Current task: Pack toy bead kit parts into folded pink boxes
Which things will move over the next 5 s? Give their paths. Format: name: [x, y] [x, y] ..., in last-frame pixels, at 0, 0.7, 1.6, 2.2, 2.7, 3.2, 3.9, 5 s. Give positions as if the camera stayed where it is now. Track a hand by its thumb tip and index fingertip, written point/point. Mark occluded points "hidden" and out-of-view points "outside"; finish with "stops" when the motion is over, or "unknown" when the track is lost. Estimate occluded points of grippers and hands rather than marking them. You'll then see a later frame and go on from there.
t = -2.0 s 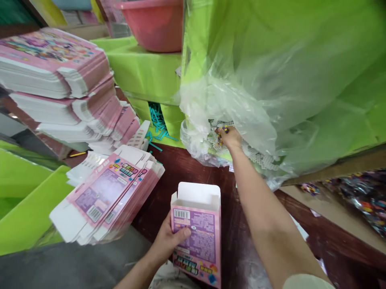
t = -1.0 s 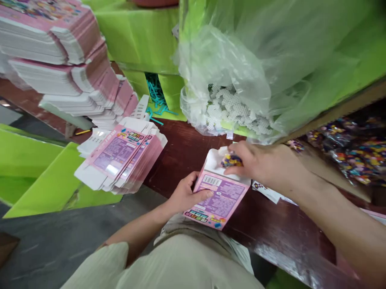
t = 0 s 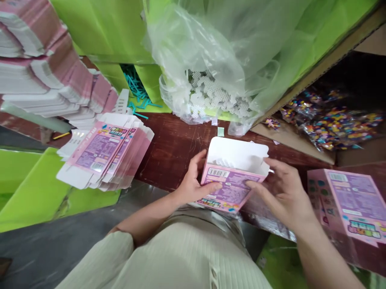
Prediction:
pink bead kit box: [231, 181] [224, 212] [236, 212] outside [378, 207] [339, 189] stops
pink bead kit box: [95, 150] [95, 150] [95, 150] [151, 159] [193, 166] [214, 178] [221, 193] [199, 168]
bead pattern card: hidden hidden hidden hidden hidden hidden [255, 152] [248, 134]
left hand: [219, 188]/[209, 158] [220, 191]/[216, 187] [205, 178]/[205, 157] unknown

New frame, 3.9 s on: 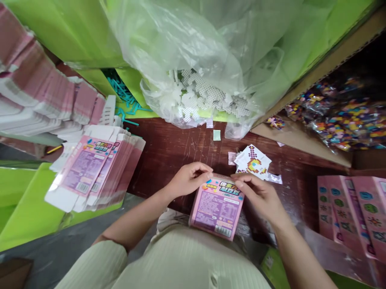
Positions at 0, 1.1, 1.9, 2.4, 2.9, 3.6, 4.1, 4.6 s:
pink bead kit box: [217, 207] [196, 175] [196, 175] [196, 175] [196, 175] [196, 175] [191, 191] [199, 188]
bead pattern card: [253, 163] [247, 138] [215, 141] [223, 141] [235, 141] [230, 146] [193, 136] hidden
bunch of teal tweezers: hidden hidden hidden hidden hidden [187, 135] [177, 134] [177, 134]
left hand: [211, 173]/[209, 174] [157, 128]/[151, 119] [123, 79]/[118, 81] unknown
right hand: [236, 182]/[234, 182] [253, 133]/[254, 138] [214, 138]/[220, 140] unknown

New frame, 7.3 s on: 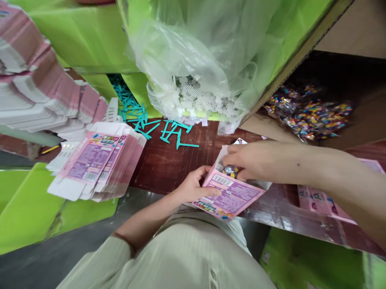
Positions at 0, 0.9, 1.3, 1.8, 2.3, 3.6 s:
pink bead kit box: [229, 193] [229, 180] [228, 190] [228, 186] [231, 187] [222, 215]
bag of colorful beads: [230, 169] [238, 170] [240, 180] hidden hidden hidden
left hand: [222, 195]/[216, 177] [220, 191]/[212, 171] [224, 192]/[215, 172] [224, 189]/[215, 170] [222, 185]/[213, 162] [218, 192]/[215, 187]

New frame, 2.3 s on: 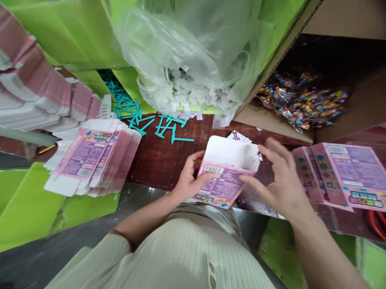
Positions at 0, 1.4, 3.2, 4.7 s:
pink bead kit box: [223, 178] [216, 206] [306, 167] [306, 167]
pink bead kit box: [84, 157] [84, 157] [195, 165] [221, 191]
left hand: [212, 176]/[205, 154] [211, 183]/[208, 179] [165, 158]/[164, 141] [219, 168]/[217, 162]
right hand: [240, 175]/[246, 153] [233, 187]/[231, 185] unknown

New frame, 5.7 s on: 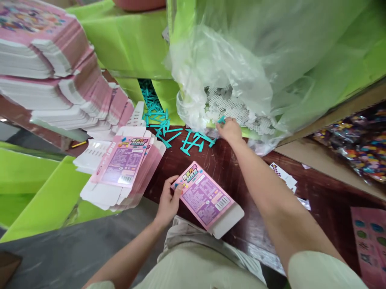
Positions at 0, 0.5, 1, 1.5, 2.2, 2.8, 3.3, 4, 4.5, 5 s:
pink bead kit box: [205, 197] [210, 198] [211, 200] [222, 202] [229, 201] [205, 182] [217, 184] [217, 203] [203, 200] [212, 211]
teal plastic tweezers: [221, 120] [238, 141] [293, 167] [379, 179] hidden hidden hidden hidden hidden hidden
bead pattern card: [283, 177] [283, 177] [280, 183] [311, 173] hidden hidden hidden hidden hidden hidden
white plastic pegboard: hidden hidden hidden hidden hidden [235, 123] [267, 138] [351, 177] [298, 240] [288, 257]
bag of colorful beads: hidden hidden hidden hidden hidden hidden hidden outside [289, 225] [291, 237]
left hand: [177, 184]/[175, 177] [199, 200]/[204, 189] [223, 215]/[236, 182] [225, 196]/[221, 174] [228, 187]/[218, 174] [204, 174]/[194, 168] [218, 176]/[205, 168] [214, 198]/[204, 184] [203, 198]/[193, 184] [211, 211]/[201, 192]
right hand: [222, 125]/[226, 122] [239, 145]/[242, 143] [278, 171]/[286, 172] [311, 167]/[311, 173] [227, 167]/[233, 163] [230, 130]/[230, 128] unknown

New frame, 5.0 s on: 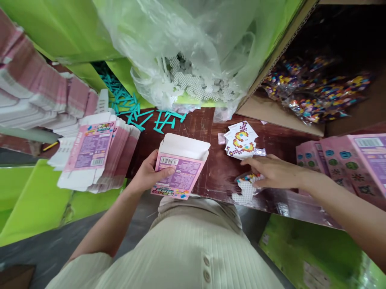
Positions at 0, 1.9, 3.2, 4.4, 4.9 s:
pink bead kit box: [178, 170] [222, 180] [216, 200] [376, 159] hidden
pink bead kit box: [90, 149] [90, 149] [90, 149] hidden [190, 155]
white plastic pegboard: [246, 193] [242, 158] hidden hidden hidden
bag of colorful beads: [249, 178] [230, 159] hidden hidden hidden
left hand: [175, 169]/[169, 158] [217, 180]/[213, 165] [214, 174]/[211, 173] unknown
right hand: [252, 181]/[246, 173] [260, 157]/[263, 149] [238, 184]/[233, 183] unknown

